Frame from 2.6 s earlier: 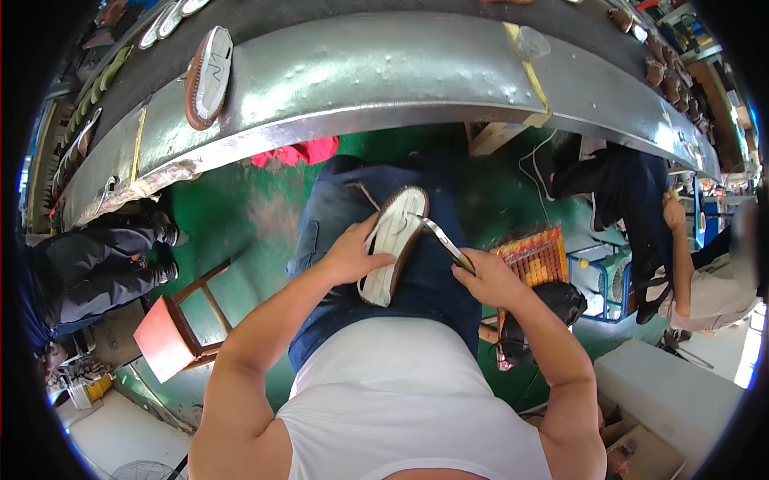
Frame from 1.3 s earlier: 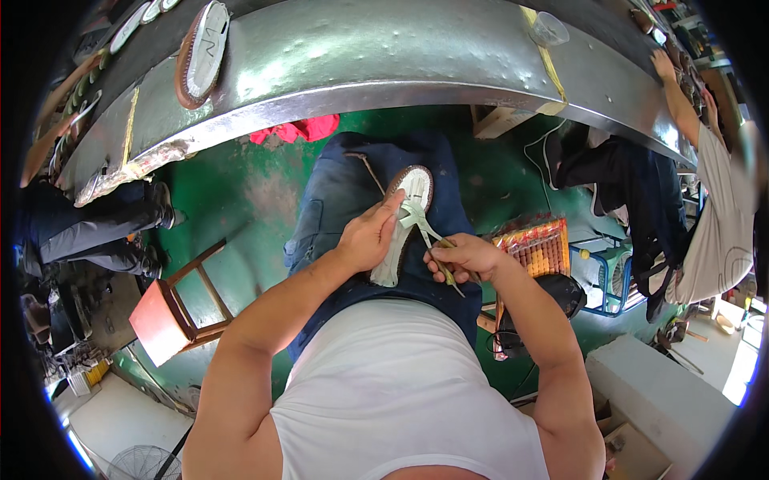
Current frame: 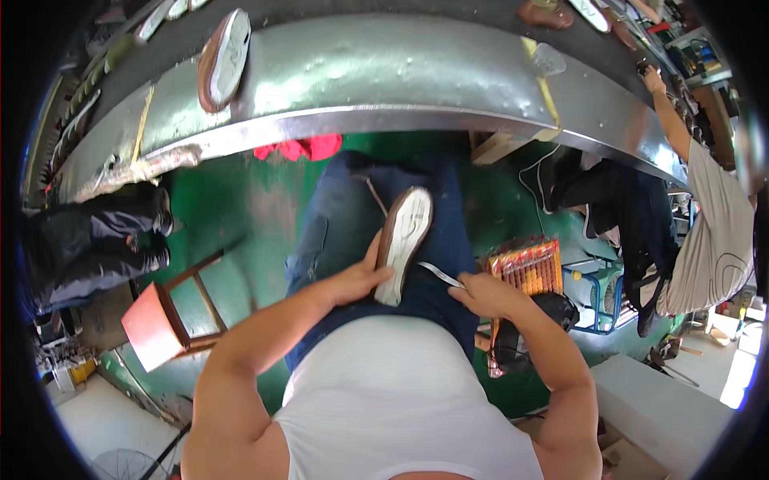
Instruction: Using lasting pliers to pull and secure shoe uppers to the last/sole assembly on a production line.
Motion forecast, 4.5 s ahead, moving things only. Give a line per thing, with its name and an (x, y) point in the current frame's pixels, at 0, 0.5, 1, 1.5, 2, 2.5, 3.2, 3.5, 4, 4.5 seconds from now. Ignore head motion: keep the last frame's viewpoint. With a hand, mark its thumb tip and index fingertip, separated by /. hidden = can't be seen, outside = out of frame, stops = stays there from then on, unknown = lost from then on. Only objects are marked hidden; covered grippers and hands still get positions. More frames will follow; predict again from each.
metal lasting pliers: (446, 277) (434, 235) (582, 92) (581, 99) (579, 99) (580, 100) (444, 239) (411, 233) (414, 221) (419, 219)
brown shoe with white insole: (404, 245) (388, 242) outside outside stops
brown shoe with white insole: hidden outside outside outside outside (371, 178) (384, 229) (378, 236) (381, 236) (387, 237)
left hand: (392, 271)/(381, 226) (378, 255)/(383, 229) outside outside outside (352, 218)/(333, 166) (386, 186)/(390, 167) (376, 201)/(376, 176) (380, 194)/(382, 174) (394, 189)/(399, 178)
right hand: (452, 290)/(465, 288) (442, 253)/(453, 247) (577, 101)/(592, 101) (580, 110)/(596, 110) (577, 111)/(593, 108) (574, 112)/(589, 110) (444, 268)/(442, 260) (416, 271)/(413, 261) (414, 246)/(415, 244) (426, 252)/(433, 248)

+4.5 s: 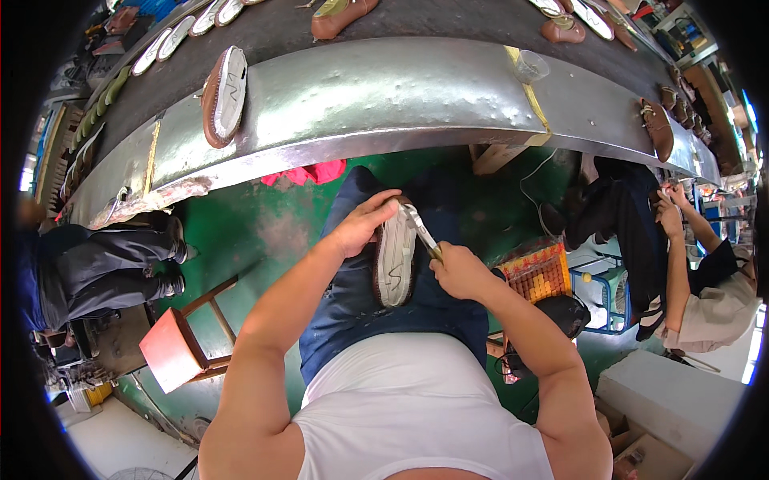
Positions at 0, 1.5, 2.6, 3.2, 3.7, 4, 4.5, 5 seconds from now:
metal lasting pliers: (423, 233) (443, 224) (445, 202) (432, 277) (430, 266) (420, 264) (440, 245) (432, 224)
brown shoe with white insole: (394, 252) (401, 252) (403, 253) (420, 252) (420, 250) (411, 247) stops
left hand: (396, 206)/(401, 195) (410, 199)/(410, 195) (389, 235)/(398, 236) (408, 286)/(399, 242) (405, 286)/(386, 239) (377, 233)/(393, 236) (399, 239)/(397, 217) (410, 260)/(414, 228)
right hand: (432, 264)/(438, 260) (424, 241)/(420, 250) (429, 237)/(437, 225) (456, 290)/(453, 269) (452, 283)/(453, 270) (434, 283)/(440, 277) (450, 265)/(456, 253) (434, 238)/(449, 240)

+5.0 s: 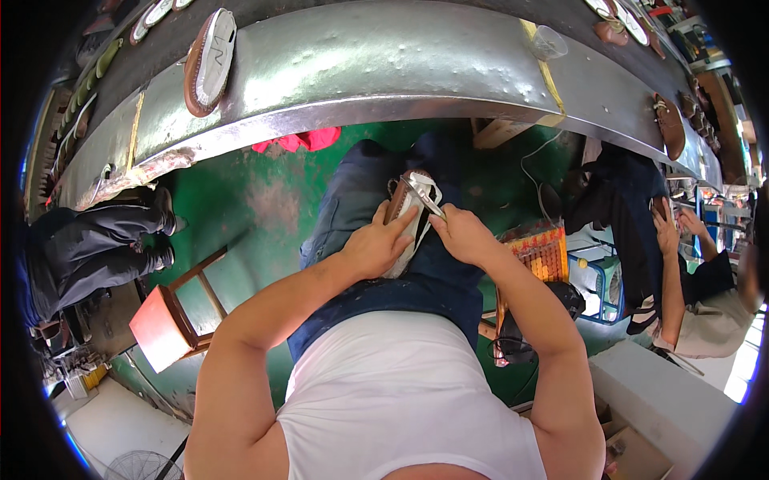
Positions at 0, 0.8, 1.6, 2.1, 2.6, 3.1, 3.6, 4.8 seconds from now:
metal lasting pliers: (429, 202) (475, 222) (433, 246) (419, 243) (450, 213) (434, 261) (424, 261) (448, 243)
brown shoe with white insole: (410, 221) (393, 201) (408, 236) (399, 231) (404, 233) (402, 234) (402, 233) (409, 233)
left hand: (403, 239)/(409, 205) (395, 191)/(382, 152) (398, 237)/(392, 238) (393, 206)/(397, 196) (415, 213)/(406, 200) (419, 221)/(409, 207) (418, 219)/(408, 207) (393, 264)/(392, 226)
right hand: (431, 217)/(446, 219) (469, 234)/(467, 238) (444, 274)/(449, 265) (418, 266)/(427, 266) (451, 233)/(456, 241) (446, 284)/(458, 281) (438, 279)/(449, 271) (453, 261)/(457, 273)

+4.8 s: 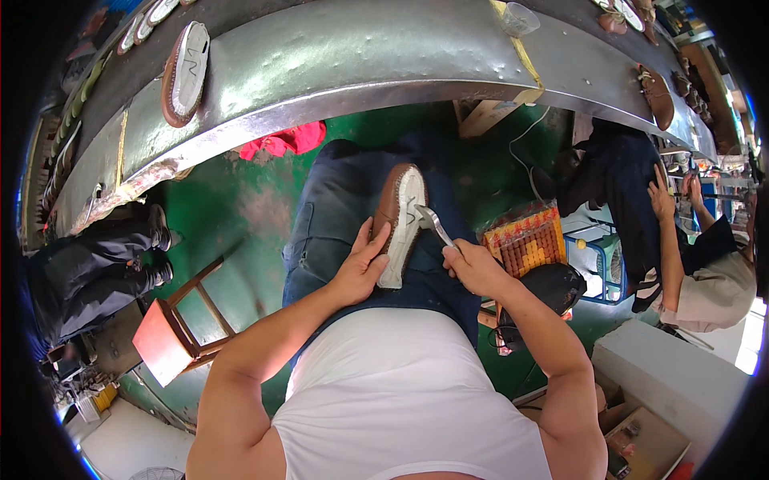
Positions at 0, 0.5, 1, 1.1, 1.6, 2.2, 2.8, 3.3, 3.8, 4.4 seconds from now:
metal lasting pliers: (440, 232) (453, 228) (457, 228) (457, 230) (451, 228) (445, 224) (431, 189) (402, 179) (408, 215) (400, 206)
brown shoe with white insole: (400, 224) (405, 216) (410, 214) (407, 215) (345, 7) outside stops
brown shoe with white insole: (185, 73) (185, 73) (185, 73) (185, 73) (185, 73) (185, 73) (369, 225) (375, 225) stops
left hand: (385, 256)/(381, 219) (390, 261)/(404, 229) (402, 233)/(384, 198) (399, 233)/(382, 197) outside (215, 27)/(202, 13) (372, 205)/(355, 160) (365, 185)/(370, 164) (369, 182)/(369, 159) (369, 188)/(371, 166)
right hand: (446, 249)/(451, 262) (458, 233)/(450, 249) (460, 231)/(450, 246) (462, 232)/(451, 247) (458, 228)/(446, 246) (452, 225)/(440, 246) (409, 240)/(432, 218) (392, 220)/(402, 204) (405, 234)/(396, 236) (402, 230)/(411, 232)

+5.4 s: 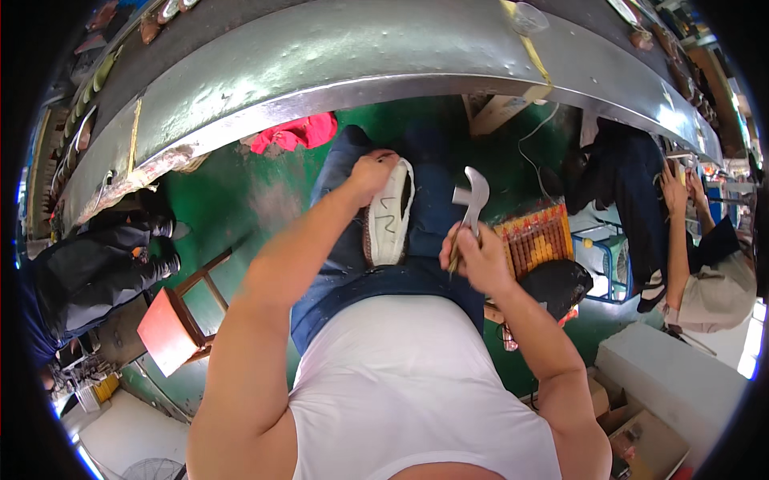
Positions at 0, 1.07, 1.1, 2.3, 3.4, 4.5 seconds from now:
metal lasting pliers: (470, 215) (450, 193) (452, 195) (464, 131) (422, 233) (438, 202)
brown shoe with white insole: (388, 211) (401, 248) (403, 247) (424, 222) (408, 214) (400, 205)
left hand: (395, 157)/(395, 157) (391, 184)/(394, 182) (388, 165)/(391, 170) (405, 227)/(398, 203) (408, 256)/(383, 205) (398, 214)/(394, 182)
right hand: (457, 229)/(449, 237) (424, 252)/(433, 217) (427, 252)/(435, 216) (474, 161)/(483, 151) (448, 251)/(448, 242) (449, 228)/(462, 230)

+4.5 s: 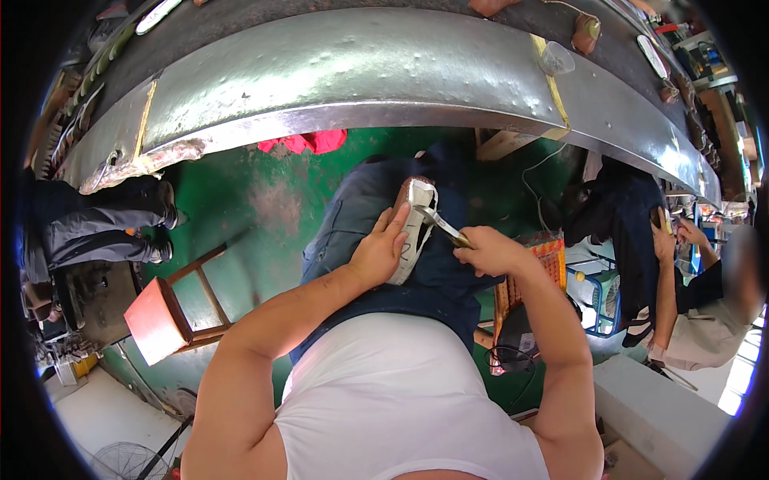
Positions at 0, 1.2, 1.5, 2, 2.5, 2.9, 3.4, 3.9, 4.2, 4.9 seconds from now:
metal lasting pliers: (446, 227) (474, 236) (461, 245) (438, 248) (424, 244) (440, 257) (456, 219) (421, 268) (439, 283) (449, 297)
brown shoe with white insole: (411, 229) (404, 204) (403, 243) (413, 243) (404, 241) (407, 244) (405, 245) (408, 243) stops
left hand: (405, 234)/(405, 202) (419, 178)/(402, 141) (407, 247)/(402, 217) (403, 236)/(393, 241) (397, 212)/(407, 209) (415, 220)/(412, 212) (420, 230)/(408, 220) (426, 224)/(418, 217) (420, 251)/(410, 220) (403, 280)/(381, 238)
right hand: (454, 254)/(465, 257) (472, 243)/(464, 251) (460, 271)/(459, 268) (447, 276)/(445, 277) (428, 267)/(437, 269) (443, 268)/(432, 274) (455, 235)/(466, 246) (437, 287)/(448, 272) (450, 299)/(462, 296) (453, 295)/(457, 317)

